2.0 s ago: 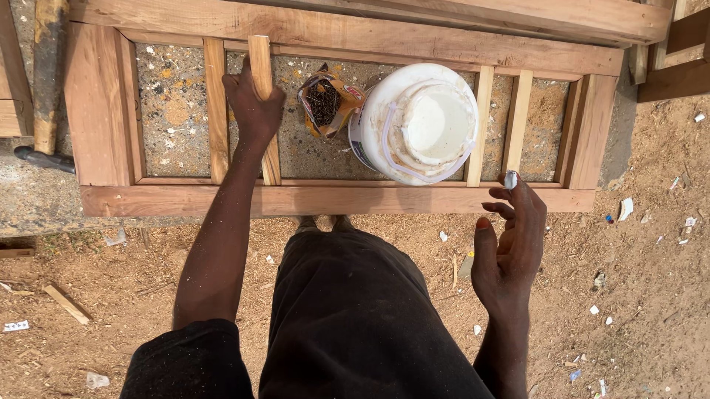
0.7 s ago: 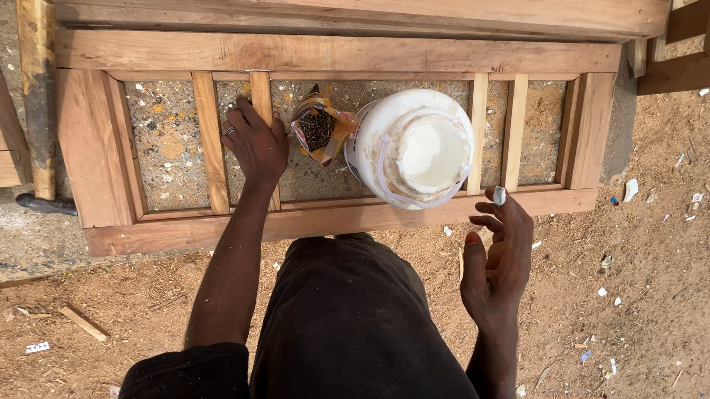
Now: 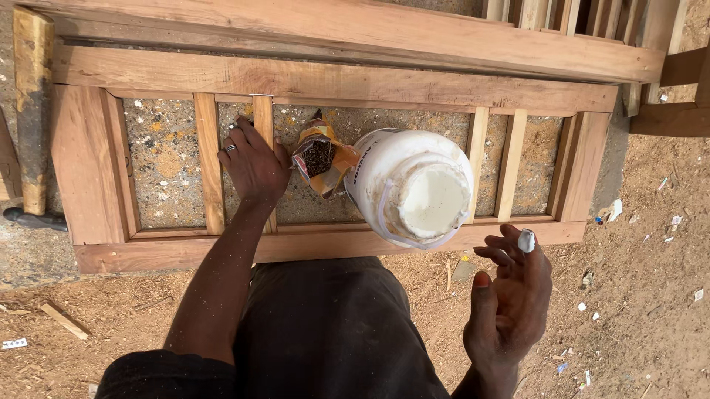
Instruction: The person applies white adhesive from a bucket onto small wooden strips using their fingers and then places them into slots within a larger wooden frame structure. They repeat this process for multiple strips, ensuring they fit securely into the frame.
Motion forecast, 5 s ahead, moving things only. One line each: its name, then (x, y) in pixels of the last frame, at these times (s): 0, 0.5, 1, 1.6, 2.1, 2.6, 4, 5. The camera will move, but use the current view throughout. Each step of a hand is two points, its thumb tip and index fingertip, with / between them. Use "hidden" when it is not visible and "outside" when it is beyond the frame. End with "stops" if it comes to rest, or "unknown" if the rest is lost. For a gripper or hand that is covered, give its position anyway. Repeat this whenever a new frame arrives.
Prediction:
golden-brown wooden strip: (266, 162) (276, 183) stops
pale wooden strip: (476, 163) (476, 163) (476, 163) (476, 163) (438, 154) (480, 175) (535, 388) outside
left hand: (279, 145)/(234, 119) (243, 81)/(184, 64) (198, 167)/(186, 155) (359, 277)/(350, 285) (449, 201)/(412, 198) (474, 208)/(441, 224) (542, 363)/(504, 307) (489, 387)/(474, 335)
right hand: (488, 271)/(528, 235) (498, 257)/(545, 213) (530, 278)/(596, 251) (551, 214)/(587, 202) (513, 198)/(531, 177) (515, 200)/(527, 181) (599, 328)/(630, 313) (582, 327)/(572, 325)

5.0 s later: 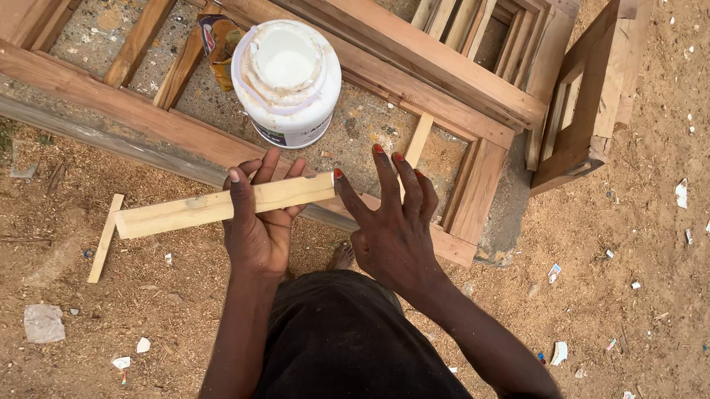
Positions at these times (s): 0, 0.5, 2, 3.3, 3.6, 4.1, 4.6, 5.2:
pale wooden strip: (226, 205) (151, 196) (95, 95) (43, 85) (81, 71) (100, 65) (85, 70) (40, 68)
left hand: (231, 176)/(255, 163) (145, 162)/(186, 146) (123, 100)/(82, 79) (86, 86)/(67, 13) (133, 90)/(129, 9) (155, 92)/(147, 5) (142, 94)/(140, 10) (96, 93)/(86, 4)
right hand: (369, 228)/(339, 178) (325, 207)/(276, 158) (355, 94)/(325, 96) (353, 85)/(338, 74) (294, 66)/(270, 30) (271, 77)/(194, 20) (275, 91)/(199, 33) (254, 95)/outside

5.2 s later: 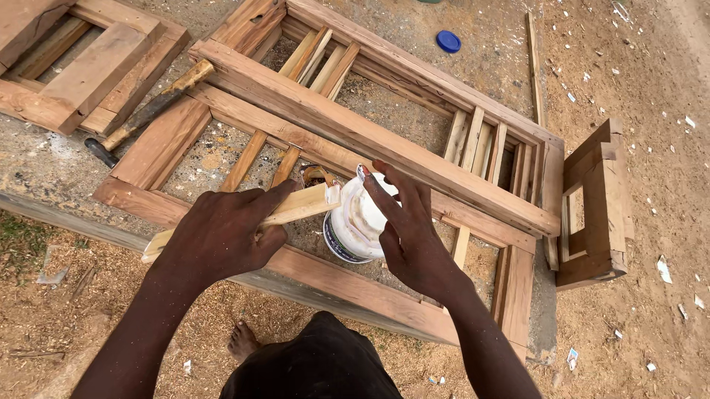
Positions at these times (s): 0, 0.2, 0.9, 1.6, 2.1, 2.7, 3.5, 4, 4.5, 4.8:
pale wooden strip: (244, 222) (248, 227) (227, 248) (224, 257) (210, 251) (179, 250) (167, 244) (158, 240) (158, 241) (166, 240)
left hand: (281, 237)/(289, 182) (284, 241)/(294, 188) (272, 258)/(281, 213) (264, 263)/(270, 214) (256, 255)/(256, 206) (233, 260)/(237, 200) (229, 259)/(239, 196) (227, 257)/(241, 193) (228, 255)/(239, 192) (229, 244)/(233, 180)
right hand: (393, 235)/(358, 184) (375, 234)/(340, 186) (365, 276)/(334, 227) (329, 287)/(330, 215) (347, 239)/(322, 200) (322, 270)/(317, 192) (334, 262)/(320, 214) (346, 256)/(299, 233) (329, 261)/(287, 218) (331, 288)/(299, 240)

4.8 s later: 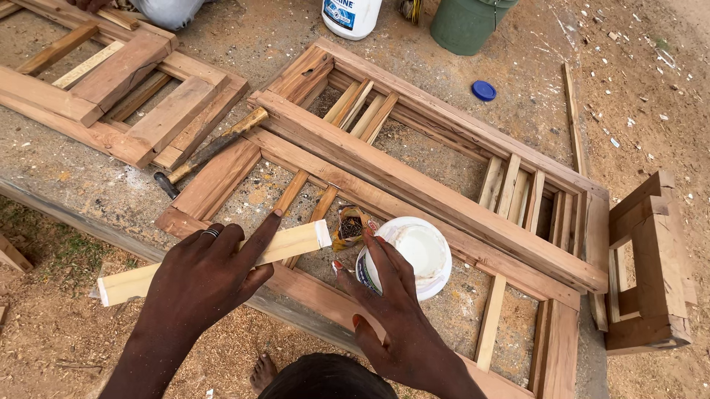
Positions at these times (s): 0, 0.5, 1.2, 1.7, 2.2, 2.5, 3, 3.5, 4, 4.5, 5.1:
pale wooden strip: (215, 263) (251, 273) (270, 256) (392, 199) (538, 245) (464, 271) (443, 284) (441, 282) (443, 277) (444, 275) (451, 268)
left hand: (268, 269)/(277, 211) (274, 286)/(285, 230) (271, 259)/(274, 224) (350, 202)/(377, 196) (496, 259)/(483, 216) (437, 279)/(422, 241) (417, 291)/(410, 257) (414, 290)/(411, 259) (415, 290)/(416, 260) (415, 290)/(417, 261) (424, 286)/(420, 263)
right hand: (361, 319)/(333, 270) (345, 302)/(333, 236) (363, 297)/(368, 247) (366, 304)/(411, 253) (494, 317)/(526, 306) (481, 339)/(497, 334) (472, 339)/(484, 335) (472, 334)/(484, 330) (464, 333)/(476, 329) stops

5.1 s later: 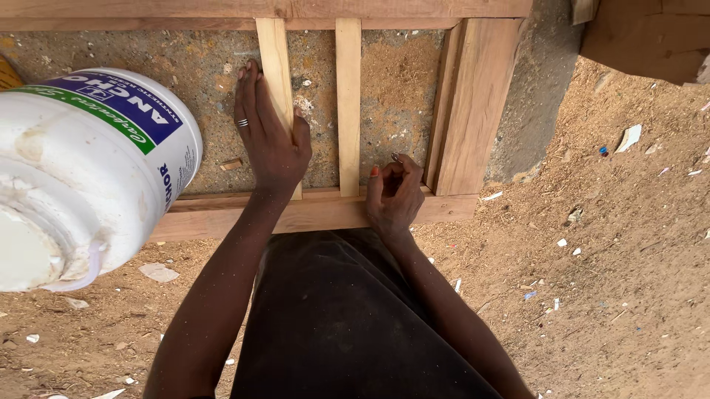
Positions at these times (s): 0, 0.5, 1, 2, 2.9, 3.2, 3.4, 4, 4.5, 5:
pale wooden strip: (280, 107) (292, 109) (300, 110) (270, 133) stops
pale wooden strip: (348, 107) (348, 107) (348, 107) (348, 107) (345, 127) (376, 157) (432, 167) (40, 297) (19, 263) outside
left hand: (289, 114)/(256, 81) (286, 90)/(248, 60) (255, 68)/(234, 59) (371, 161)/(340, 143) (362, 161)/(327, 142) (386, 151)/(372, 167) (393, 236)/(405, 219) (79, 311)/(67, 239) (67, 263)/outside (17, 268)/outside
right hand: (376, 166)/(397, 153) (378, 161)/(401, 146) (386, 159)/(405, 147) (407, 164)/(427, 151) (384, 157)/(399, 148) (393, 150)/(408, 139) (398, 132)/(414, 121) (329, 121)/(349, 55) outside outside/(52, 69)

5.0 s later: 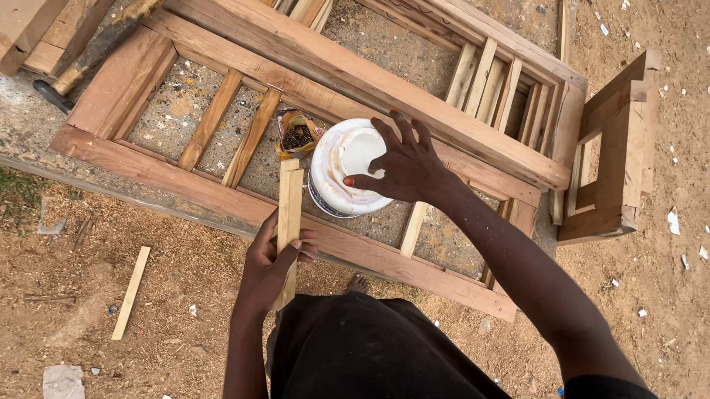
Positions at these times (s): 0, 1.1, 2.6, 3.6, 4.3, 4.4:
pale wooden strip: (287, 235) (290, 242) (270, 259) (234, 267) (103, 242) (117, 235)
left hand: (299, 239)/(290, 206) (313, 233)/(308, 236) (307, 256)/(284, 256) (275, 262)/(247, 230) (115, 230)/(68, 194) (126, 224)/(80, 187)
right hand: (354, 186)/(369, 171) (370, 210)/(331, 187) (413, 268)/(362, 224) (419, 240)/(355, 228) (387, 241)/(342, 192) (376, 253)/(332, 193)

